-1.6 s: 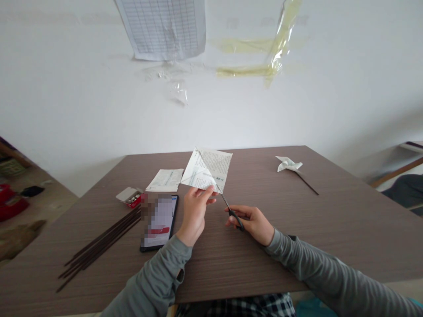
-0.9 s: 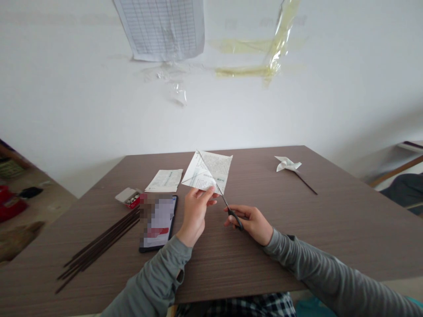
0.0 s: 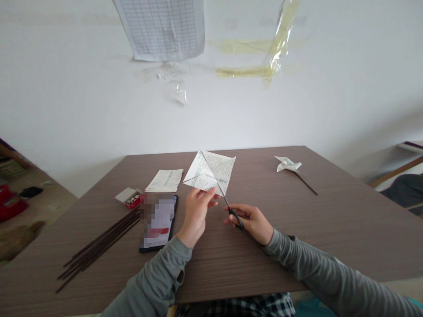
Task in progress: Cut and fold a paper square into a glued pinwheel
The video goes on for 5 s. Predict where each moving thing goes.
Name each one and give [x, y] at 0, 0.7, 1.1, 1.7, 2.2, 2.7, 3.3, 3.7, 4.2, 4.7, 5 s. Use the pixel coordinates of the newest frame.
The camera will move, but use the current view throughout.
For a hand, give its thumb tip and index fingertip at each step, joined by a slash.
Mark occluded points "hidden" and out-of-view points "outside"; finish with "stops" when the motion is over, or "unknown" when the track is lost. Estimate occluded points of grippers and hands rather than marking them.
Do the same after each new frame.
printed paper square with diagonal cuts: [211, 173] [214, 174] [215, 175] [214, 176] [214, 175] [215, 175] [215, 175] [214, 177] [214, 182] [216, 184] [223, 199]
black-handled scissors: [229, 208] [231, 207] [230, 207] [230, 207] [231, 209] [231, 210] [231, 210] [231, 209] [230, 208] [242, 209] [243, 195]
left hand: [219, 188]/[213, 187] [222, 190]/[216, 189] [223, 192]/[217, 190] [221, 187]/[213, 189] [220, 187]/[212, 191] [221, 187]/[211, 194] [220, 188]/[212, 194] [221, 188]/[210, 197] [219, 188]/[212, 192] [220, 193]/[213, 195] [224, 206]/[222, 203]
right hand: [222, 219]/[221, 212] [226, 214]/[222, 211] [224, 214]/[222, 211] [222, 218]/[222, 212] [221, 218]/[222, 212] [222, 216]/[221, 212] [222, 216]/[221, 211] [221, 216]/[222, 213] [222, 218]/[222, 213] [233, 214]/[232, 206] [242, 203]/[237, 195]

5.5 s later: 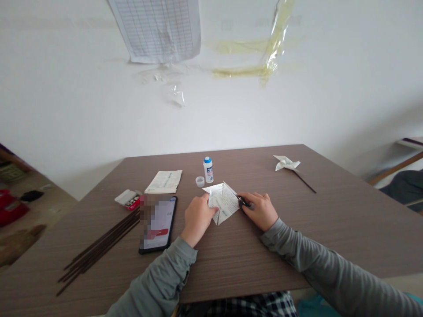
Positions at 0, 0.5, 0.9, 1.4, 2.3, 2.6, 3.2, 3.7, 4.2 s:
printed paper square with diagonal cuts: [222, 202] [223, 202] [225, 202] [229, 205] stops
black-handled scissors: [241, 199] [241, 199] [241, 198] [239, 195] [234, 206] [234, 206] [225, 203] [225, 203] [210, 201]
left hand: [213, 209]/[212, 202] [213, 208]/[215, 186] [217, 210]/[222, 200] [222, 212]/[224, 202] [224, 215]/[226, 207] [224, 215]/[227, 208] [225, 216]/[226, 209] [223, 215]/[225, 216] [201, 209]/[208, 214]
right hand: [242, 205]/[234, 198] [242, 204]/[235, 198] [243, 203]/[235, 196] [240, 203]/[237, 193] [245, 206]/[235, 204] [250, 208]/[240, 210] [236, 209]/[232, 213] [237, 209]/[231, 206] [237, 210]/[231, 205]

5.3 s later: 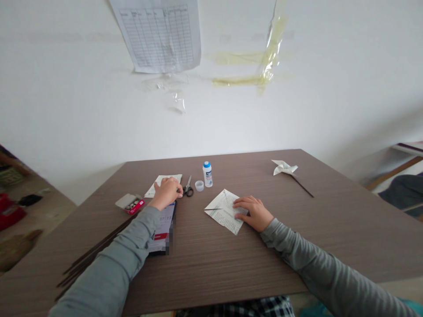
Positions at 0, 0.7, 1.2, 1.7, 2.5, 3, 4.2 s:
white glue bottle with blue top: [208, 174] [208, 174] [208, 174] [208, 174] [208, 174] [207, 174] [236, 181]
left hand: [180, 195]/[181, 197] [202, 207]/[207, 203] [216, 217]/[219, 204] [213, 216]/[216, 204] [202, 216]/[209, 207] [201, 217]/[209, 207] [199, 216]/[201, 204]
right hand: [234, 215]/[230, 209] [232, 215]/[227, 210] [230, 216]/[222, 208] [234, 213]/[226, 202] [219, 188]/[207, 181] [216, 186]/[201, 179] [246, 191]/[230, 185]

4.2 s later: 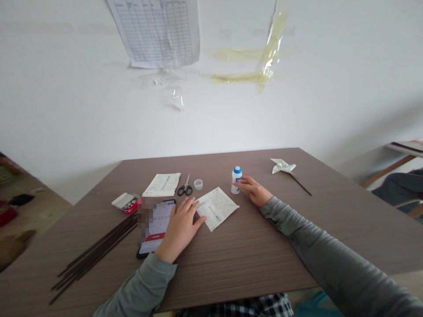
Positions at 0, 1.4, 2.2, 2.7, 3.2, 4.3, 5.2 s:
printed paper square with diagonal cuts: [216, 208] [224, 204] stops
white glue bottle with blue top: [236, 180] [242, 183] [235, 186] [232, 188] [231, 189] [231, 189] [239, 182]
left hand: [198, 215]/[201, 203] [205, 214]/[210, 205] stops
right hand: [245, 190]/[229, 184] [229, 188]/[233, 190] [222, 191]/[229, 195] [221, 196]/[229, 197] stops

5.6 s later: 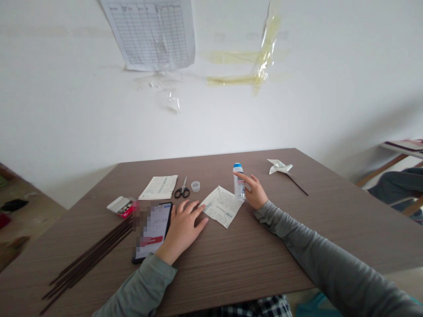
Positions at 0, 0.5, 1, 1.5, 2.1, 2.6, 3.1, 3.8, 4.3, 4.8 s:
printed paper square with diagonal cuts: [221, 207] [221, 207] [217, 207] [216, 207] [213, 210] [213, 211] [213, 212] [213, 209] stops
white glue bottle with blue top: [239, 181] [240, 177] [238, 179] [238, 179] [221, 174] [204, 174] stops
left hand: [202, 217]/[205, 207] [202, 215]/[204, 208] [198, 213]/[198, 206] [203, 217]/[204, 208] [196, 221]/[200, 209] [195, 221]/[198, 209] [195, 222]/[199, 211] [202, 220]/[205, 212] stops
right hand: [242, 190]/[230, 175] [241, 184]/[230, 175] [241, 185]/[229, 177] [235, 186]/[240, 178] [218, 180]/[219, 175] [204, 179]/[202, 173] [208, 182]/[204, 174] [221, 217]/[220, 216] [217, 223]/[219, 217] [226, 215]/[217, 216]

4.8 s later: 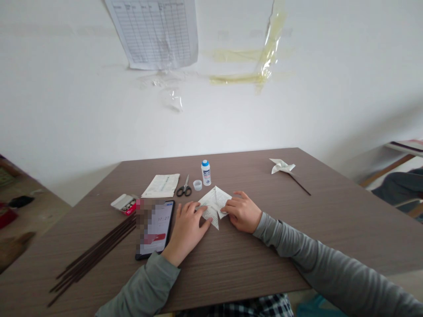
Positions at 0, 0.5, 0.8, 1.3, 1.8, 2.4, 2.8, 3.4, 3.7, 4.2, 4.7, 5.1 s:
left hand: [205, 217]/[208, 209] [208, 216]/[209, 212] [211, 216]/[210, 212] [212, 216]/[215, 203] stops
right hand: [228, 213]/[219, 214] [227, 212]/[223, 216] [226, 209]/[225, 213] [225, 206]/[222, 206] [224, 203]/[220, 207] [224, 203]/[220, 207] [223, 204]/[220, 207] [222, 208]/[219, 206] stops

